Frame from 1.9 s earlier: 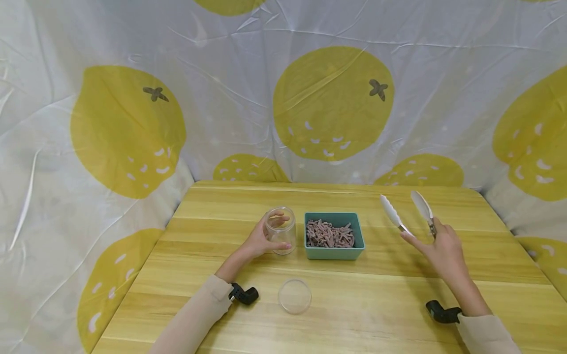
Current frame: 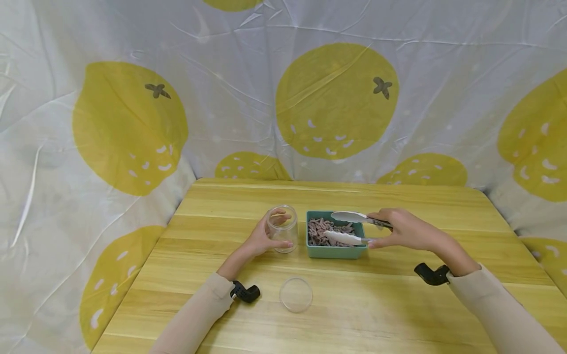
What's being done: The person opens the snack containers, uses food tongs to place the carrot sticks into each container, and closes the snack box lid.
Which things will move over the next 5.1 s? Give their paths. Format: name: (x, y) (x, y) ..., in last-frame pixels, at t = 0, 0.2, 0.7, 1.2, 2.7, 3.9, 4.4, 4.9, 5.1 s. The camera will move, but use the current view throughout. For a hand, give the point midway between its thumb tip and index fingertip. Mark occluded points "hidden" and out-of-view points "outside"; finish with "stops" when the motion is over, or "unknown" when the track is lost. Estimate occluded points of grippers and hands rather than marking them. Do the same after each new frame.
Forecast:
metal food tongs with white tips: (367, 230) (364, 231) (361, 233) (360, 233) (360, 230) (357, 226) (357, 225) (358, 220) (358, 216)
bunch of purple snack sticks: hidden hidden hidden (334, 233) (330, 229) (323, 225) (323, 225) (323, 220) (323, 217)
right hand: (363, 232) (360, 233) (356, 235) (355, 235) (357, 231) (355, 226) (353, 226) (357, 220) (357, 218)

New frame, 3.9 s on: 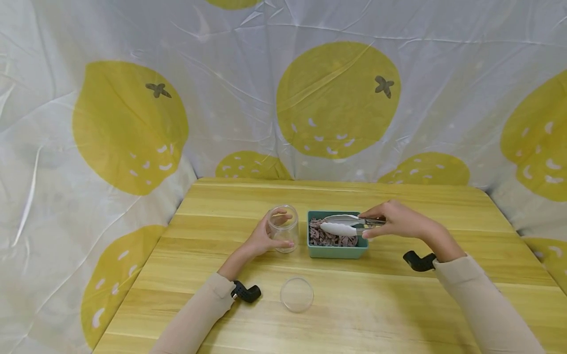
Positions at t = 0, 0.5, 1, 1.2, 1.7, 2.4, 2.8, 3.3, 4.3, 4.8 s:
metal food tongs with white tips: (359, 226) (358, 225) (360, 220) (360, 217) (354, 205) (328, 193) (315, 197) (312, 205) stops
bunch of purple snack sticks: (324, 225) (324, 224) (324, 220) (324, 217) (319, 207) (292, 197) (280, 203) (279, 214) (281, 220) (284, 239)
right hand: (356, 226) (355, 226) (358, 220) (359, 218) (353, 207) (327, 195) (312, 199) (309, 206) stops

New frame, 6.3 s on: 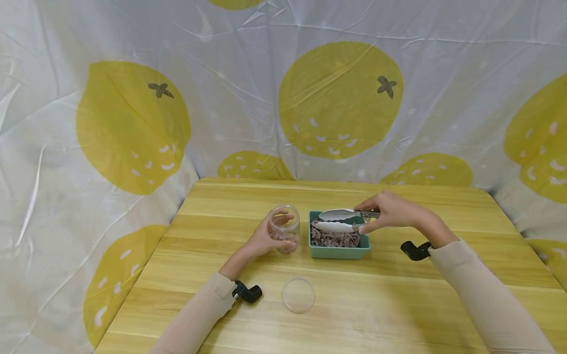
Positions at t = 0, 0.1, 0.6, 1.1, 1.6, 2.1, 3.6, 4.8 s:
metal food tongs with white tips: (356, 220) (356, 221) (357, 225) (359, 224) (361, 222) (364, 220) (327, 202) (308, 203)
bunch of purple snack sticks: hidden hidden hidden (330, 225) (330, 223) (331, 220) (290, 209) (281, 223)
right hand: (351, 221) (352, 222) (354, 226) (355, 226) (359, 224) (362, 220) (324, 202) (302, 207)

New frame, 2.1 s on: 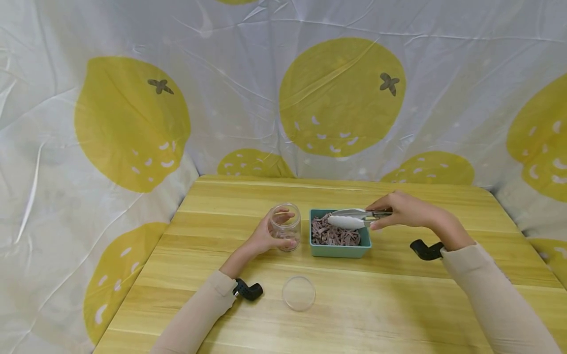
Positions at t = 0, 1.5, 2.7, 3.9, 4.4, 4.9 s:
metal food tongs with white tips: (365, 218) (329, 200) (309, 201) (349, 208) (353, 222) (350, 224)
bunch of purple snack sticks: (332, 218) (291, 207) (282, 221) hidden hidden hidden
right hand: (364, 219) (325, 200) (304, 205) (345, 208) (349, 221) (347, 226)

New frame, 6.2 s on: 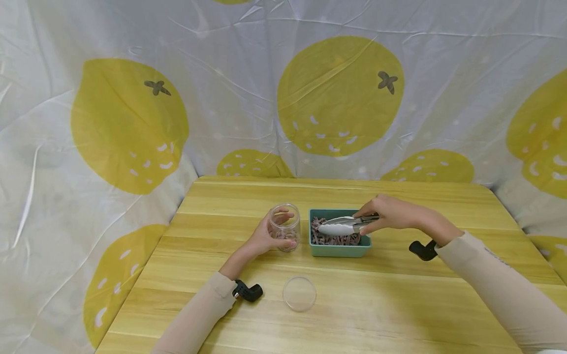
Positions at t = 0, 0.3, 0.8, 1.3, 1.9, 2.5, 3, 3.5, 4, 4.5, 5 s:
metal food tongs with white tips: (354, 224) (358, 222) (361, 218) (363, 211) (355, 196) (331, 194) (323, 200) (315, 202) (309, 203) (306, 203) (319, 198)
bunch of purple snack sticks: (322, 227) (323, 224) (324, 220) (323, 214) (315, 200) (292, 199) (286, 208) (283, 216) (281, 219) hidden hidden
right hand: (352, 227) (354, 224) (358, 219) (360, 212) (353, 197) (329, 195) (319, 202) (312, 204) (306, 206) (303, 207) (315, 200)

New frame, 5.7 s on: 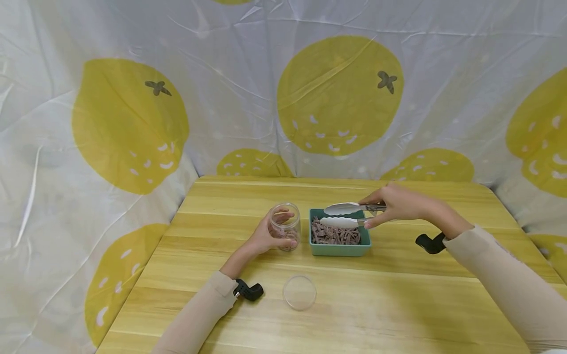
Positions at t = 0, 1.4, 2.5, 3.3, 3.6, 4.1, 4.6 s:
metal food tongs with white tips: (360, 214) (360, 228) (357, 228) (360, 225) (362, 221) (366, 216) (364, 207)
bunch of purple snack sticks: hidden hidden (332, 229) (331, 226) (332, 224) (332, 217) (326, 209)
right hand: (357, 215) (357, 229) (354, 229) (356, 227) (360, 223) (364, 218) (362, 208)

